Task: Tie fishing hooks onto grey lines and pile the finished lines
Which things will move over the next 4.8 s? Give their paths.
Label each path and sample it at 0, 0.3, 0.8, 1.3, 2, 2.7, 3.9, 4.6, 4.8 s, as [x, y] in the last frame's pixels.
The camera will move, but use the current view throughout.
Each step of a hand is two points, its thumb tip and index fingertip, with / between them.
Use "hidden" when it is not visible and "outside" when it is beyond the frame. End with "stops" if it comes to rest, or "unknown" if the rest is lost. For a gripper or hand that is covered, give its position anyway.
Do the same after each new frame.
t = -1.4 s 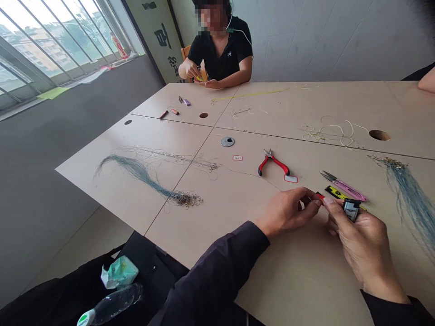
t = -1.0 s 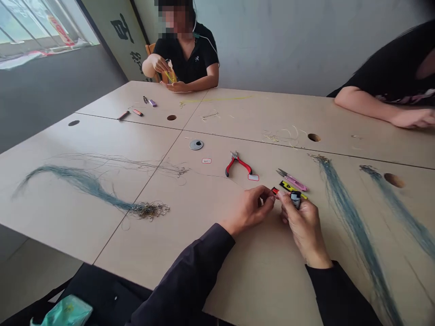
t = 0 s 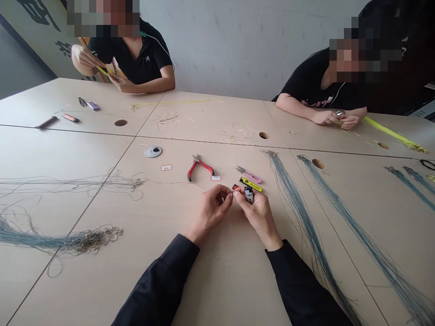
black and silver lighter: [249, 195] [250, 195] [251, 193] [251, 193] [251, 193] [249, 194] [240, 198] [249, 194] [246, 194]
left hand: [233, 194]/[231, 197] [235, 196]/[232, 199] [240, 195]/[235, 197] [239, 194]/[237, 196] [243, 198]/[238, 204] [239, 196]/[236, 201] [235, 194]/[234, 197] stops
right hand: [235, 192]/[234, 196] [237, 192]/[237, 197] [238, 191]/[241, 200] [239, 192]/[244, 203] [239, 192]/[247, 203] [238, 192]/[245, 204] [240, 188]/[243, 207] [236, 191]/[235, 196] [236, 191]/[235, 196]

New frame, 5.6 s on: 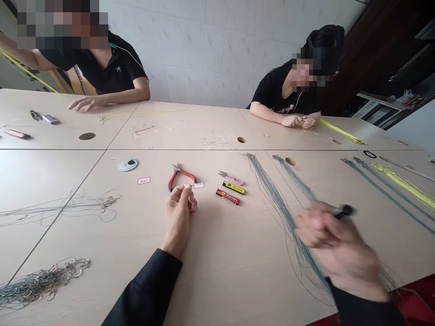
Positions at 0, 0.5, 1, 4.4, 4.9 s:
black and silver lighter: [343, 213] [410, 174] outside [100, 189] [93, 197]
left hand: [195, 185]/[191, 193] [211, 196]/[210, 202] [206, 191]/[207, 197] unknown

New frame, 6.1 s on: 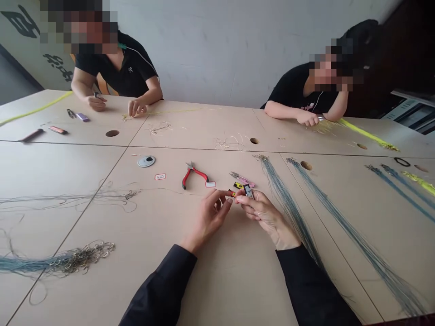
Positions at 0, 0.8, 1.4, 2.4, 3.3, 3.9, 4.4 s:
black and silver lighter: [248, 191] [246, 197] [243, 199] [241, 199] [237, 202] stops
right hand: [237, 197]/[237, 197] [234, 196]/[233, 201] [232, 199]/[232, 207] [230, 200]/[232, 209] [237, 189]/[240, 212] stops

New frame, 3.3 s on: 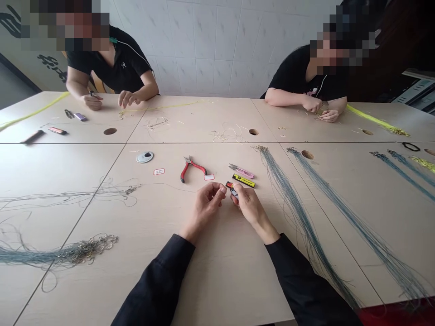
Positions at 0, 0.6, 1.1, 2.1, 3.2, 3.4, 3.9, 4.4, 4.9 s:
black and silver lighter: [234, 193] [232, 194] [233, 193] [238, 191] [235, 193] [243, 190] [308, 172] outside outside
grey line with hook: [226, 187] [226, 188] [226, 188] [226, 188] [222, 189] [219, 186] [289, 195] hidden hidden
left hand: [227, 187]/[225, 193] [229, 188]/[226, 194] [228, 187]/[227, 194] [227, 187]/[226, 193] [224, 184]/[223, 191] [213, 177]/[212, 185] [209, 178]/[209, 185] [209, 175]/[215, 183] [206, 175]/[214, 183]
right hand: [234, 180]/[237, 202] [234, 183]/[237, 203] [234, 182]/[237, 203] [239, 178]/[235, 198] [224, 190]/[226, 199] [230, 190]/[229, 198] outside outside outside

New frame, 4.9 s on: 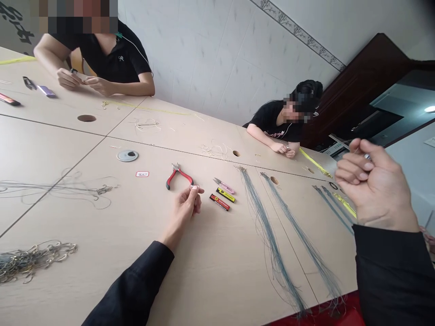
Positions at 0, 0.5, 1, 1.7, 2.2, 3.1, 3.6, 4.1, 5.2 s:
black and silver lighter: [364, 156] [318, 224] [166, 192] [126, 188] [128, 193] [151, 212] [169, 198] [170, 193] [232, 203]
grey line with hook: hidden hidden hidden [117, 194] [120, 198] [143, 218] [162, 202] [164, 199] [217, 204]
small bunch of grey lines: [68, 190] [68, 190] [68, 190] [68, 190] [68, 190] [96, 211] [107, 209] stops
left hand: [200, 185]/[204, 194] [201, 189]/[206, 197] [204, 193]/[203, 197] [203, 195]/[208, 204] [204, 195]/[208, 203] unknown
right hand: [354, 144]/[354, 151] [294, 220]/[311, 233] [154, 198]/[165, 203] [119, 193]/[123, 193] [124, 198]/[130, 200] [149, 214]/[145, 211] [164, 203]/[161, 202] [167, 196]/[168, 197] [220, 199]/[219, 207]

